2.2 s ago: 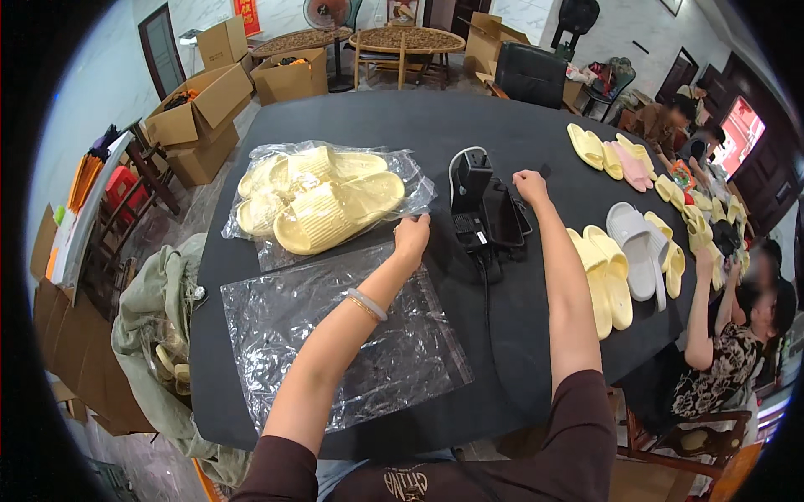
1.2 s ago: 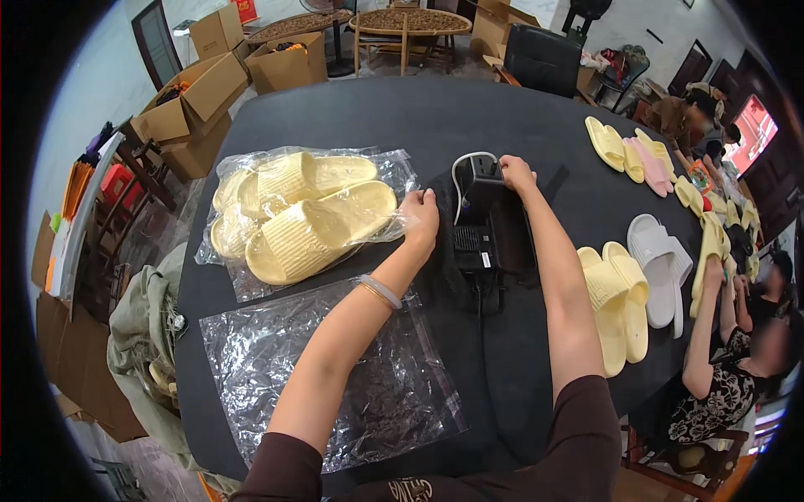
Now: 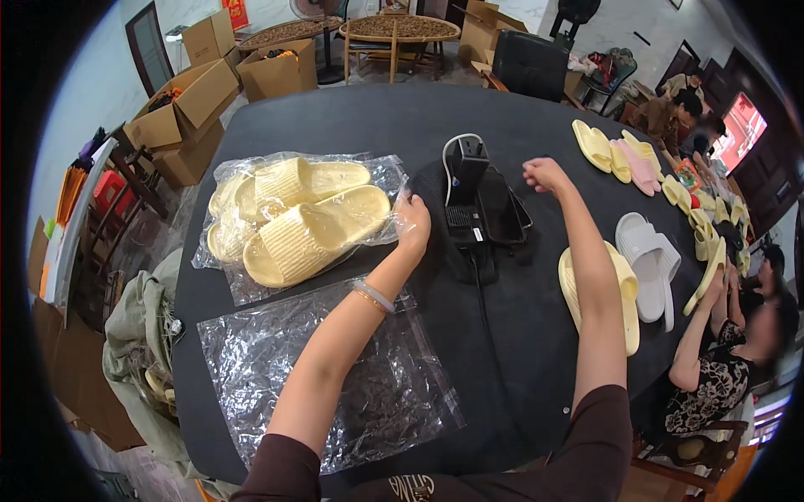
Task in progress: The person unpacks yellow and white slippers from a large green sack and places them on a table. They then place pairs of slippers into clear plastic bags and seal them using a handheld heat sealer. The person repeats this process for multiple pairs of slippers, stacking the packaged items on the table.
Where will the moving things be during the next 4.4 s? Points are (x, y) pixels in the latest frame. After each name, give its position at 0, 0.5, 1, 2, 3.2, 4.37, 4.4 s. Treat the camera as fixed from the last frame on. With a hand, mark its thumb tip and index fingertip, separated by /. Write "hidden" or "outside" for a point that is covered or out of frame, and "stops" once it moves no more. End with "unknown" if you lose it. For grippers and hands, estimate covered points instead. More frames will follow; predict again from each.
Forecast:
black device bundle with cables: (480, 203) (480, 201) (481, 199) (463, 237) stops
pair of yellow slippers: hidden hidden hidden hidden (159, 408) (133, 402) (131, 401)
clear plastic bag: hidden hidden hidden hidden (155, 401) (115, 373) (111, 367)
left hand: (417, 195)/(409, 192) (435, 241)/(420, 232) (437, 244)/(421, 237) (338, 459)/(335, 433) (188, 444)/(182, 438) (80, 381)/(79, 380) (77, 372)/(74, 370)
right hand: (525, 168)/(524, 175) (527, 243)/(528, 237) (518, 238)/(516, 228) (518, 430)/(514, 427) (334, 404)/(321, 378) stops

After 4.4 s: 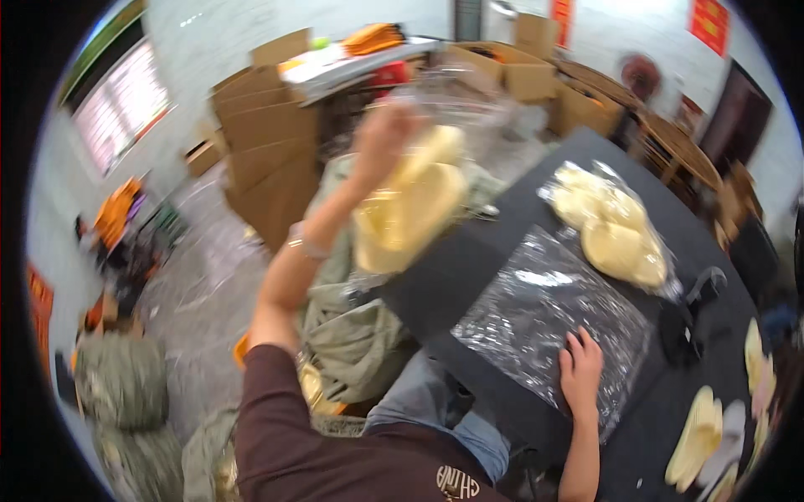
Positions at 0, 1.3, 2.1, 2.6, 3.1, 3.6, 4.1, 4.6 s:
pair of yellow slippers: (406, 203) (533, 307) (528, 305) (558, 314) (557, 303) (561, 306) (559, 307) (565, 312)
clear plastic bag: (421, 169) (560, 318) (548, 315) (571, 320) (572, 316) (579, 318) stops
left hand: (403, 131)/(402, 127) (463, 304)/(465, 292) (463, 304)/(457, 287) (481, 341)/(484, 327) (476, 345)/(478, 331) (503, 307)/(504, 292) (526, 233)/(520, 231) (525, 254)/(531, 240)
right hand: (564, 354)/(571, 337) (636, 363)/(629, 355) (529, 314)/(537, 294) (560, 318)/(563, 300) (558, 308)/(565, 296) (560, 310)/(571, 288) (558, 310)/(565, 288) (565, 319)/(571, 300)

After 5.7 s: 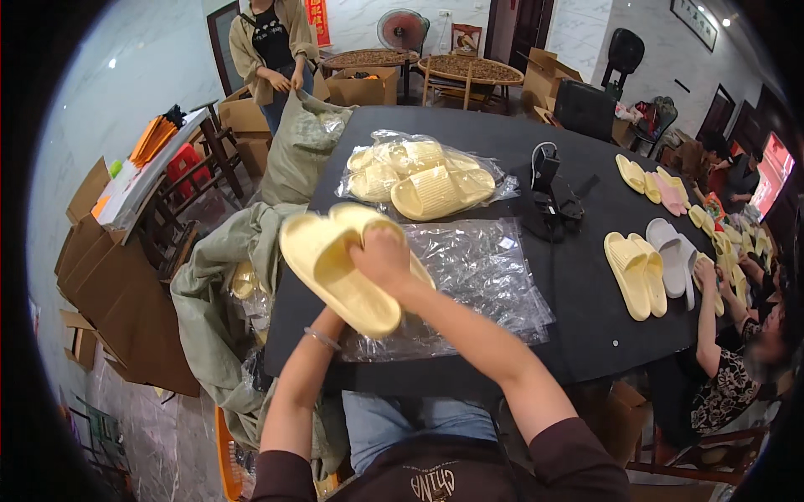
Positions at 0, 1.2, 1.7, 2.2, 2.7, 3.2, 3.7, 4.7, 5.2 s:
pair of yellow slippers: (352, 264) (467, 274) (424, 279) (445, 293) (461, 282) (471, 282) (472, 276) (477, 275) (470, 281)
clear plastic bag: (459, 276) (424, 299) stops
empty green woven sack: (251, 412) (251, 412) (251, 412) (251, 412) (251, 412) (251, 412) (251, 412) (214, 380) (145, 269)
left hand: (379, 269)/(368, 245) (373, 337)/(360, 307) (371, 341)/(358, 313) (376, 340)/(358, 309) (377, 337)/(357, 308) (384, 336)/(362, 307) (350, 329)/(337, 310) (176, 392)/(172, 382) (169, 308)/(160, 295)
right hand: (359, 245)/(371, 240) (463, 263)/(477, 254) (420, 270)/(433, 260) (442, 281)/(456, 280) (459, 272)/(475, 267) (471, 270)/(481, 262) (476, 266)/(483, 258) (479, 263)/(487, 256) (470, 270)/(482, 260)

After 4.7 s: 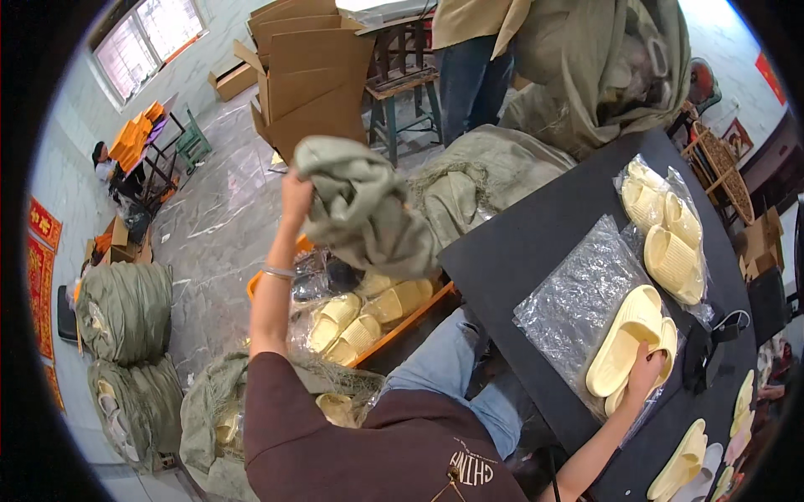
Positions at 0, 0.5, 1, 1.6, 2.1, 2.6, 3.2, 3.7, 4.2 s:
black device bundle with cables: (706, 358) (706, 358) (706, 358) (706, 358) (706, 358) (706, 358) (710, 336) stops
pair of yellow slippers: (634, 348) (630, 347) (633, 354) (614, 364) (624, 358) (632, 354) stops
empty green woven sack: (362, 207) (414, 63) (454, 171) (428, 171) (509, 189) stops
left hand: (310, 183)/(313, 171) (396, 117)/(402, 98) (453, 220)/(456, 203) (417, 200)/(389, 194) (708, 229)/(726, 171) (659, 292)/(678, 253) (655, 285)/(663, 275) (675, 281)/(683, 272) (673, 221)/(670, 190)
right hand: (645, 342)/(650, 341) (638, 341)/(647, 342) (635, 338)/(646, 340) (632, 338)/(652, 332) (635, 342)/(647, 342) (740, 340)/(744, 335) (738, 317)/(738, 316) (714, 331)/(715, 329) (701, 334)/(706, 331)

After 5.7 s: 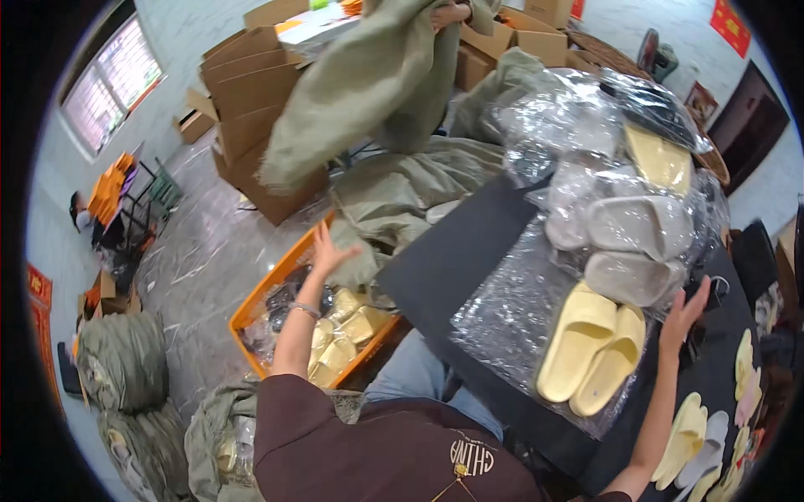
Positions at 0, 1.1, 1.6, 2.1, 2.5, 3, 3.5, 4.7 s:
empty green woven sack: (383, 226) (365, 135) (439, 176) stops
pair of white slippers: (420, 172) (420, 172) (420, 172) (440, 175) (441, 181) (428, 205) (406, 122) (482, 287)
clear plastic bag: (553, 125) (553, 125) (553, 125) (553, 125) (553, 125) (553, 125) (553, 125) (541, 106)
left hand: (362, 251)/(326, 222) (319, 76)/(300, 69) (414, 190)/(408, 177) (441, 203)/(414, 192) (440, 212)/(444, 188) (432, 213)/(431, 205) (373, 104)/(378, 106) (514, 163)/(500, 123)
right hand: (682, 290)/(704, 277) (677, 376)/(700, 370) (656, 375)/(680, 365) (638, 407)/(663, 400) (627, 404)/(656, 396) (630, 379)/(660, 362) (623, 397)/(635, 385) (592, 370)/(605, 355)

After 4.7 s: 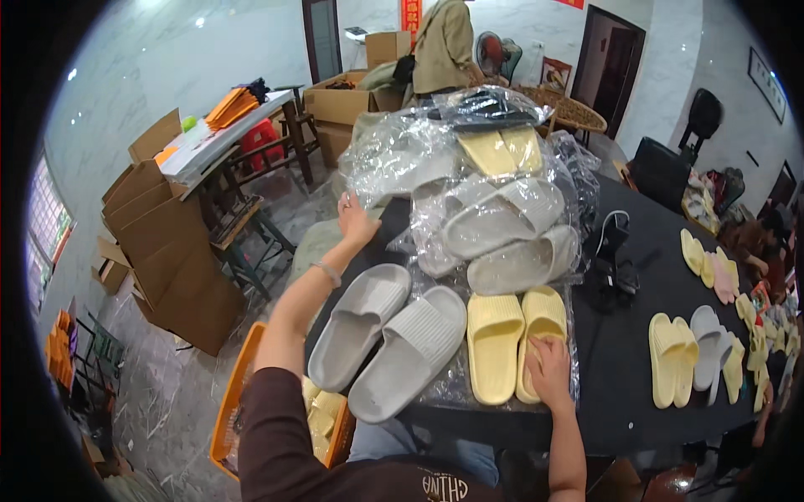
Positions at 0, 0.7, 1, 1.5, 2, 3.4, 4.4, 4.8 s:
clear plastic bag: (387, 161) (368, 96) (391, 112) (476, 326) (469, 361) (546, 343) (477, 334) (498, 347)
left hand: (381, 221)/(357, 193) (309, 74)/(301, 77) (315, 70)/(307, 72) (347, 377)/(352, 381) (397, 428)/(406, 396) (367, 182)/(405, 178) (352, 318)/(360, 313) (368, 363)/(369, 350)
right hand: (529, 359)/(536, 341) (538, 353)/(543, 341) (546, 338)/(594, 299) (589, 340)/(602, 312) (555, 378)/(572, 359) (712, 376)/(741, 365) (545, 375)/(546, 367) (605, 349)/(599, 342)

